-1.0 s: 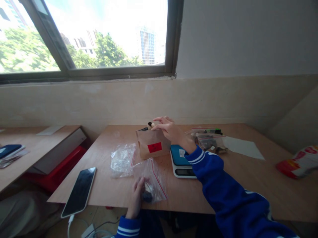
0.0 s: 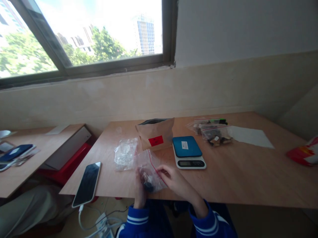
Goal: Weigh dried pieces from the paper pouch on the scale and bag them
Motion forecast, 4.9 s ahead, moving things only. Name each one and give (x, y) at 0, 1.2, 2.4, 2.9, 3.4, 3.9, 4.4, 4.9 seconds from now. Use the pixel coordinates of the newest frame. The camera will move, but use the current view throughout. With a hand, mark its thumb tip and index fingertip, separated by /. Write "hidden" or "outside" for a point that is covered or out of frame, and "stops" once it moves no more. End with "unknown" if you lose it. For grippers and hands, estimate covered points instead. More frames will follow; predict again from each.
clear zip bag with red seal: (150, 171) (131, 155) (127, 157) stops
clear zip bag with red seal: (217, 136) (217, 136) (217, 136) (217, 136) (221, 135) (190, 197) (173, 209) (167, 192)
dark dried piece: (149, 186) (164, 147) hidden hidden hidden hidden hidden hidden
left hand: (139, 168)/(148, 168) (121, 145)/(122, 148) (138, 159)/(133, 152) (134, 155)/(133, 150) (170, 186)/(177, 187) (159, 177)/(165, 179) (164, 185)/(165, 187) (171, 183)/(167, 193)
right hand: (159, 171)/(155, 172) (169, 148)/(168, 146) (179, 118)/(176, 116) (213, 148)/(222, 142) (218, 144)/(215, 142) (199, 187)/(193, 188) (199, 198)/(182, 195) (171, 193)/(170, 191)

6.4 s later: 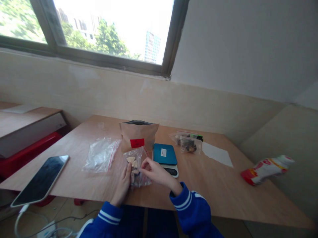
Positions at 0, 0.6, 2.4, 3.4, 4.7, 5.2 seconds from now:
clear zip bag with red seal: (137, 167) hidden (139, 169) (140, 170) (140, 174) (138, 174)
tan and dark dried pieces: hidden hidden (136, 171) (140, 122) hidden hidden
right hand: (139, 170)/(143, 168) (145, 164)/(146, 161) (138, 171)/(136, 168) (140, 123)/(138, 120) (135, 195)/(127, 180) (142, 179)/(135, 180)

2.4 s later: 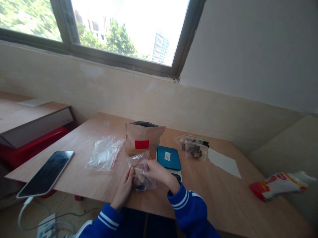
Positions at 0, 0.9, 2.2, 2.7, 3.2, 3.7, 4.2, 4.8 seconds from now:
tan and dark dried pieces: (139, 174) (147, 123) hidden hidden hidden hidden hidden hidden
tan and dark dried pieces: hidden (140, 186) (137, 187) (141, 183) (158, 122) (150, 123) hidden hidden
left hand: (135, 167)/(137, 165) (133, 167)/(136, 167) (133, 167)/(138, 168) (132, 167)/(137, 168) (132, 166)/(137, 168) (133, 168)/(138, 170) (133, 168)/(137, 170) (126, 164)/(129, 166)
right hand: (141, 174)/(139, 171) (147, 125)/(145, 121) (137, 199)/(129, 183) (145, 182)/(138, 183) (159, 123)/(158, 118) (155, 123)/(153, 118) (156, 122)/(155, 122) (141, 187)/(151, 164)

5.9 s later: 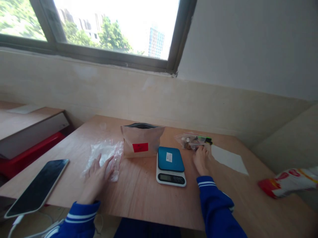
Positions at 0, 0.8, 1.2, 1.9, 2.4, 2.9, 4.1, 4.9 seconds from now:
clear zip bag with red seal: (200, 146) (207, 185) (159, 201) (151, 200) (142, 208) (160, 203) (131, 184) (125, 189)
left hand: (110, 166)/(111, 158) (104, 157)/(101, 151) (149, 179)/(155, 191) (157, 197)/(153, 205) (153, 205)/(147, 215) (140, 199)/(134, 218) (130, 187)/(132, 179) (125, 193)/(134, 185)
right hand: (197, 153)/(196, 147) (212, 188)/(211, 186) (170, 203)/(159, 214) (160, 197)/(155, 188) (152, 196)/(149, 201) (178, 184)/(178, 188) (136, 191)/(138, 181) (139, 183)/(138, 179)

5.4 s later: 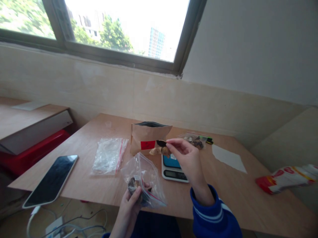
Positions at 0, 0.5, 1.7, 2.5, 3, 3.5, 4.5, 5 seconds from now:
clear zip bag with red seal: (143, 181) (141, 183) (145, 180) (140, 179) (141, 171) (144, 179) (111, 158) (111, 158)
black and tan dried slices: (160, 147) (150, 124) hidden hidden hidden hidden hidden hidden
dark dried pieces: hidden hidden hidden (138, 194) (141, 185) (141, 190) hidden hidden
left hand: (140, 187)/(144, 184) (138, 187)/(139, 185) (142, 182)/(142, 176) (131, 180)/(135, 177) (131, 173)/(138, 166) (137, 174)/(142, 169) (104, 147)/(90, 143) (118, 165)/(119, 156)
right hand: (167, 143)/(166, 142) (155, 121)/(154, 122) (151, 175)/(152, 164) (158, 126)/(154, 122) (150, 170)/(146, 172) (141, 192)/(139, 185) (157, 122)/(153, 117) (184, 144)/(188, 139)

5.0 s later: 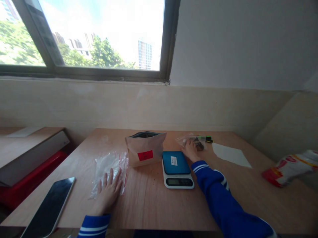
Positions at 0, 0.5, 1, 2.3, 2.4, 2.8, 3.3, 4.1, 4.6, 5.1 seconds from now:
clear zip bag with red seal: (195, 143) (204, 150) (198, 191) (176, 189) (177, 188) (167, 195) (150, 189) (138, 190) (142, 188) (141, 187)
tan dried piece: hidden hidden hidden hidden hidden hidden (158, 190) (146, 132) hidden hidden
left hand: (119, 181)/(119, 171) (162, 181)/(164, 184) (191, 184)/(189, 188) (162, 200)/(161, 216) (156, 199)/(162, 206) (155, 194)/(163, 186) (147, 191)/(146, 181) (129, 188)/(131, 182) (130, 186)/(135, 182) (128, 187)/(133, 181)
right hand: (184, 148)/(187, 142) (201, 150)/(198, 148) (214, 203)/(207, 206) (193, 173)/(194, 177) (191, 172)/(191, 175) (177, 175)/(179, 168) (162, 200)/(154, 190) (149, 132)/(146, 128) (158, 139)/(150, 137) (154, 135)/(151, 138)

